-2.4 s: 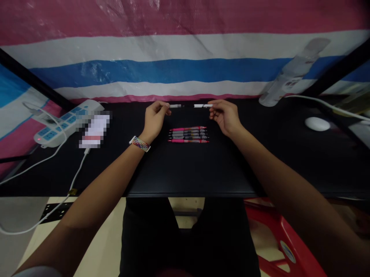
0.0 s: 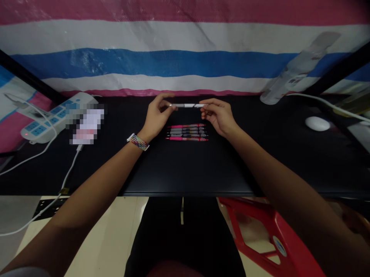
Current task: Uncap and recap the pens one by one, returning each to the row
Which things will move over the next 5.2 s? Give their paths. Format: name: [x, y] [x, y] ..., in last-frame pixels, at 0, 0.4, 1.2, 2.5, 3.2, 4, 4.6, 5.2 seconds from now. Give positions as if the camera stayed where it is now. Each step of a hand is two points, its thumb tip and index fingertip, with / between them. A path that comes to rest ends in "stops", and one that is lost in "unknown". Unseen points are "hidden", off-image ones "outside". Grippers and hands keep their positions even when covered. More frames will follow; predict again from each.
left hand: [178, 105]/[175, 97] [178, 104]/[177, 111] [182, 102]/[178, 103] [180, 101]/[175, 100] [179, 101]/[175, 103] stops
right hand: [202, 107]/[201, 103] [201, 107]/[200, 104] [210, 94]/[208, 92] [213, 92]/[211, 94] [214, 93]/[210, 91] [210, 92]/[205, 91] [210, 93]/[204, 91] [211, 92]/[203, 95]

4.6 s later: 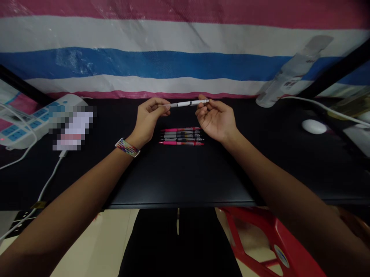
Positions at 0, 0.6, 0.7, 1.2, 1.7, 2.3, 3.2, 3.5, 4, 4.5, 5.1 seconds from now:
white pen with gray grip: [184, 104] [185, 104] [185, 104] [184, 105] [183, 105] [183, 107] [180, 124] stops
pink pen: [182, 143] [182, 143] [182, 143] [182, 143] [182, 143] [182, 143] hidden hidden hidden [204, 138] [189, 120]
left hand: [170, 106]/[168, 106] [170, 107]/[168, 107] [170, 107]/[168, 107] [170, 108]/[167, 108] [170, 107]/[167, 108] [169, 108]/[166, 108] [198, 142]/[195, 142] [198, 143]/[194, 142] [198, 142]/[195, 141] [199, 138]/[198, 137] [187, 126]/[188, 120]
right hand: [205, 94]/[199, 92] [206, 94]/[198, 97] [206, 95]/[199, 97] [206, 95]/[201, 95] [204, 95]/[197, 96] [201, 95]/[194, 101] [191, 122]/[187, 124] [191, 123]/[187, 124] [189, 125]/[183, 128] [195, 109]/[190, 114] [185, 117]/[187, 120]

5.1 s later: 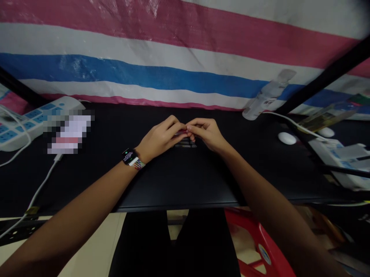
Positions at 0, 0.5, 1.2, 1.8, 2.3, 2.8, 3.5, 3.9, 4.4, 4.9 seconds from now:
pink pen: [186, 129] [183, 122] [180, 119] [180, 118] [181, 119] [181, 117] [182, 114] [183, 114] [182, 119] [182, 121]
left hand: [185, 134]/[185, 129] [176, 123]/[173, 123] [172, 119]/[170, 124] [173, 118]/[169, 115] [173, 117]/[167, 115] [165, 112]/[164, 123] [160, 112]/[161, 115] [160, 109]/[160, 118] [168, 115]/[165, 122] [173, 121]/[173, 117]
right hand: [184, 127]/[185, 129] [192, 120]/[193, 117] [190, 120]/[190, 117] [191, 119]/[192, 116] [192, 119]/[193, 116] [194, 117]/[195, 115] [203, 115]/[203, 112] [205, 116]/[204, 112] [197, 119]/[196, 116] [194, 119]/[193, 117]

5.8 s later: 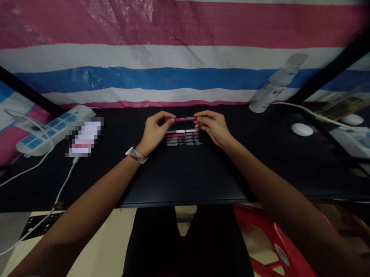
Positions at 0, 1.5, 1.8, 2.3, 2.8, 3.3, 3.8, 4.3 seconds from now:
left hand: [174, 118]/[175, 119] [178, 121]/[175, 117] [178, 120]/[175, 116] [179, 120]/[175, 116] [178, 119]/[176, 116] [177, 119]/[176, 116] [178, 119]/[176, 116] [174, 120]/[172, 127]
right hand: [195, 118]/[195, 116] [202, 108]/[192, 109] [203, 109]/[194, 108] [203, 108]/[194, 107] [202, 106]/[194, 108] [202, 104]/[193, 108] [203, 101]/[192, 107] [193, 121]/[192, 122]

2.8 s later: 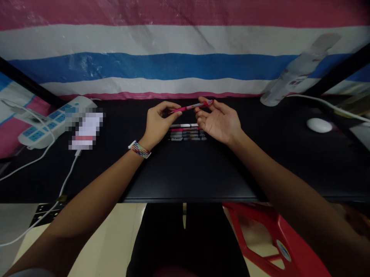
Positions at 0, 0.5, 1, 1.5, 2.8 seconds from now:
pink pen: [190, 107] [190, 108] [191, 107] [187, 118] [189, 125]
left hand: [183, 113]/[181, 109] [182, 113]/[181, 109] [183, 112]/[181, 109] [179, 113]/[177, 121] [177, 112]/[180, 115]
right hand: [210, 98]/[201, 100] [210, 96]/[200, 100] [211, 92]/[199, 99] [198, 114]/[198, 115] [204, 115]/[197, 113]

